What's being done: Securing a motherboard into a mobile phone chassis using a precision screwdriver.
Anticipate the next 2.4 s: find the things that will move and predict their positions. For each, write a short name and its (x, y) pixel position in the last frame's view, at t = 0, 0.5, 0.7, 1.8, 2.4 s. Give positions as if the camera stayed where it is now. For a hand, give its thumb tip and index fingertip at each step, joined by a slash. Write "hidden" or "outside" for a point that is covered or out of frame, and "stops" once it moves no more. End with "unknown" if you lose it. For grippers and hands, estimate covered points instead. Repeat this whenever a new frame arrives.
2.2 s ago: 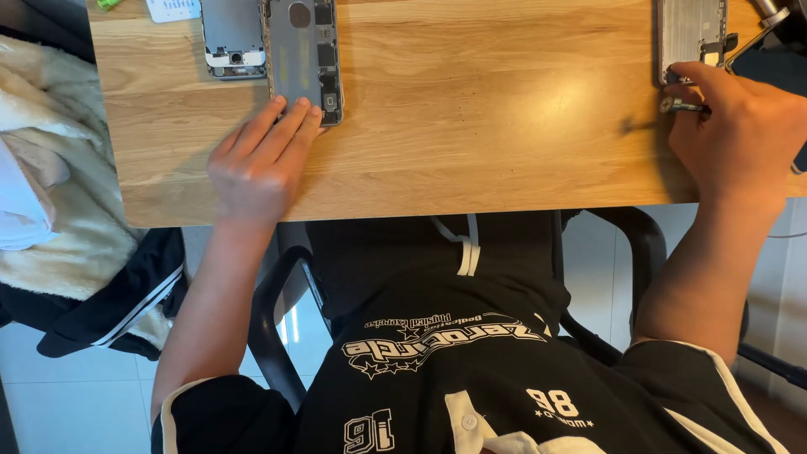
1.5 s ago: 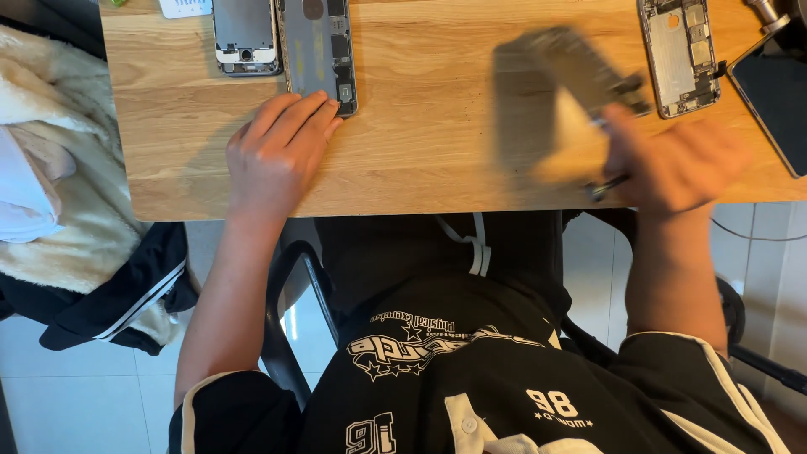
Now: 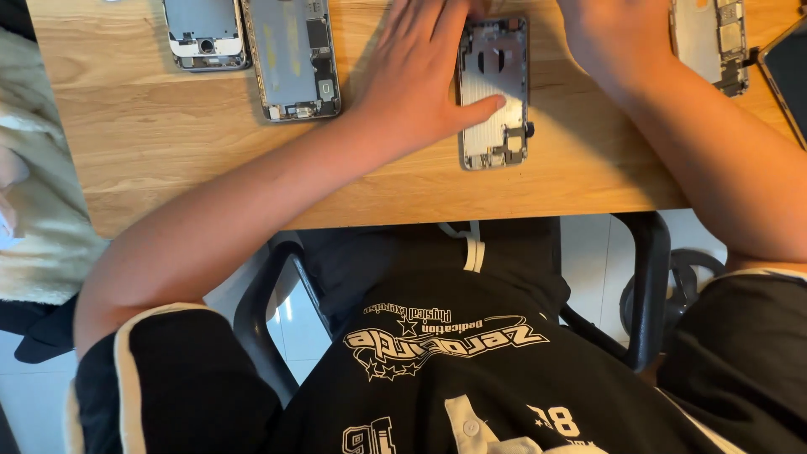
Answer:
small silver phone chassis: (494, 92) (488, 109) stops
black precision screwdriver: (610, 42) outside outside outside outside
left hand: (504, 100)/(475, 2) (499, 122)/(465, 34) (497, 148)/(463, 35) stops
right hand: outside/(602, 0) outside (544, 1)/outside (541, 42)/outside (534, 38)/outside

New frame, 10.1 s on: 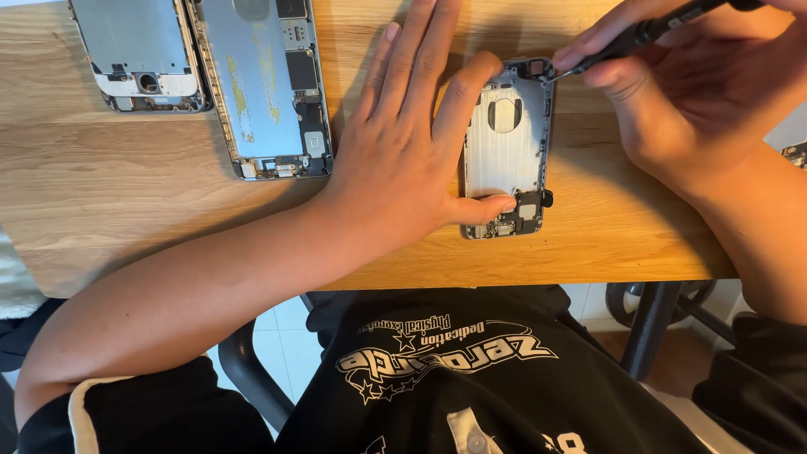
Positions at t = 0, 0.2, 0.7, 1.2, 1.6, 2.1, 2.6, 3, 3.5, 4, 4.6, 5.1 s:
small silver phone chassis: (507, 149) (508, 149) (507, 146) (507, 147) (508, 146) (508, 146) (507, 146) (507, 146) (504, 127) stops
black precision screwdriver: (646, 33) (642, 35) (630, 42) (630, 66) (633, 52) (633, 48) (634, 55) (614, 47) (608, 51) (608, 77) (608, 99) (621, 125)
left hand: (513, 202)/(492, 62) (514, 200)/(491, 62) (513, 200)/(491, 62) (515, 203)/(487, 57) (516, 204)/(490, 54) (517, 202)/(488, 55) (518, 202)/(490, 52) (516, 201)/(490, 56) (523, 166)/(504, 81) (525, 115)/(505, 118) (509, 134)/(524, 96) (513, 226)/(537, 80)
right hand: (590, 56)/outside (586, 57)/outside (576, 72)/(666, 14) (602, 105)/(703, 56) (600, 89)/(708, 24) (626, 74)/(710, 25) (620, 70)/(707, 37) (603, 67)/(663, 24) (641, 48)/(627, 65) (615, 74)/(608, 64) (581, 122)/(660, 68) (595, 155)/(665, 128)

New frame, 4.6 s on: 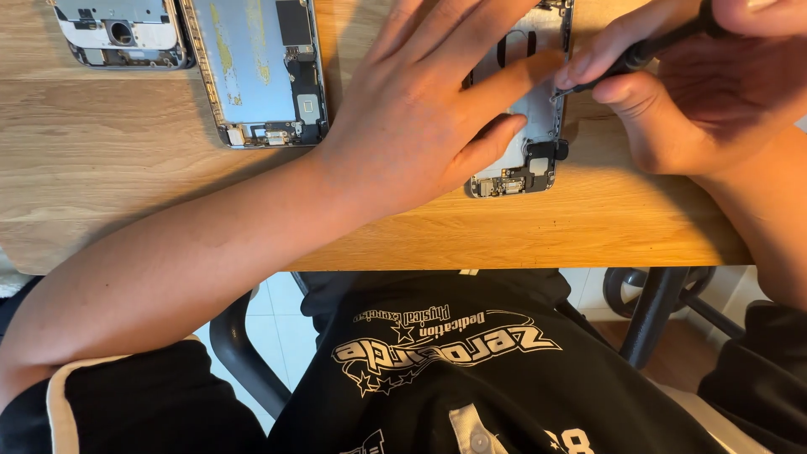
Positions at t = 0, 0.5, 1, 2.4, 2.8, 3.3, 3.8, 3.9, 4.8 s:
small silver phone chassis: (521, 98) (520, 97) (518, 91) (521, 90) (518, 89) (511, 85) (517, 89) stops
black precision screwdriver: (643, 52) (654, 84) (639, 63) (629, 103) (639, 36) (654, 26) (648, 53) (668, 62) (643, 116)
left hand: (523, 102)/(542, 57) (522, 204)/(558, 38) (516, 211)/(562, 32) (511, 211)/(561, 43) (514, 208)/(557, 33) (551, 130)/(527, 83) (523, 70)/(505, 70) (522, 66)/(500, 67) (506, 104)/(535, 59)
right hand: (606, 83)/(715, 5) (620, 122)/(709, 83) (624, 92)/(710, 18) (607, 109)/(651, 124) (613, 66)/outside (654, 28)/(642, 35) (655, 61)/outside (625, 83)/(695, 20) (614, 158)/(652, 102)

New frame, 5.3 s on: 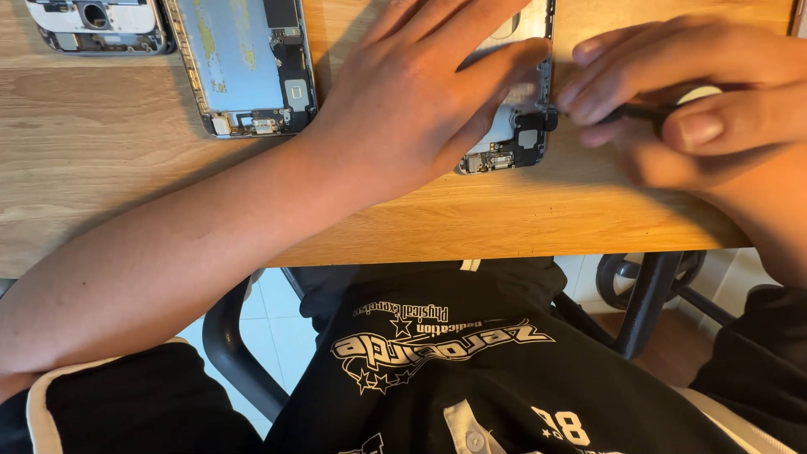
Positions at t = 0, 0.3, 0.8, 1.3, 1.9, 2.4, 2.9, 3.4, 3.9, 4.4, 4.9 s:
black precision screwdriver: (637, 112) (642, 99) (636, 94) (628, 106) (636, 101) (659, 38) (654, 56) (613, 91) (602, 112) (615, 100) (602, 128)
left hand: (496, 87)/(535, 52) (501, 94)/(535, 50) (503, 93)/(537, 52) (505, 93)/(539, 55) (503, 93)/(540, 53) (530, 108)/(530, 79) (535, 60)/(524, 27) (492, 59)/(537, 17) (479, 53)/(529, 19) (495, 59)/(537, 11) (494, 62)/(535, 9)
right hand: (601, 142)/(676, 128) (601, 125)/(704, 104) (587, 122)/(716, 84) (604, 117)/(691, 112) (604, 106)/(702, 102) (594, 62)/(605, 53) (595, 69)/(634, 79) (591, 107)/(690, 67) (577, 138)/(635, 116) (586, 122)/(679, 87) (566, 152)/(661, 140)

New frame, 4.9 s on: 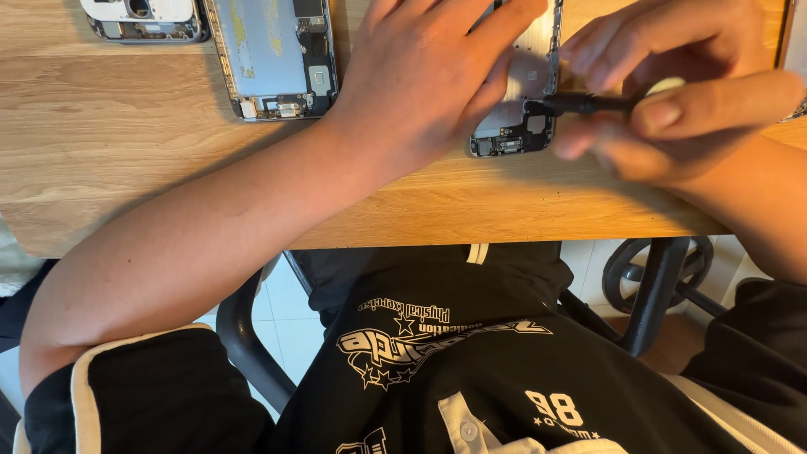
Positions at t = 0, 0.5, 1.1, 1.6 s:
black precision screwdriver: (605, 103) (603, 103) (605, 85) (594, 62)
left hand: (502, 48)/outside (509, 43)/(537, 10) (505, 45)/(521, 13) (502, 43)/(543, 1)
right hand: (571, 130)/(662, 110) (604, 121)/(645, 113) (632, 64)/(656, 84) (560, 98)/(636, 15)

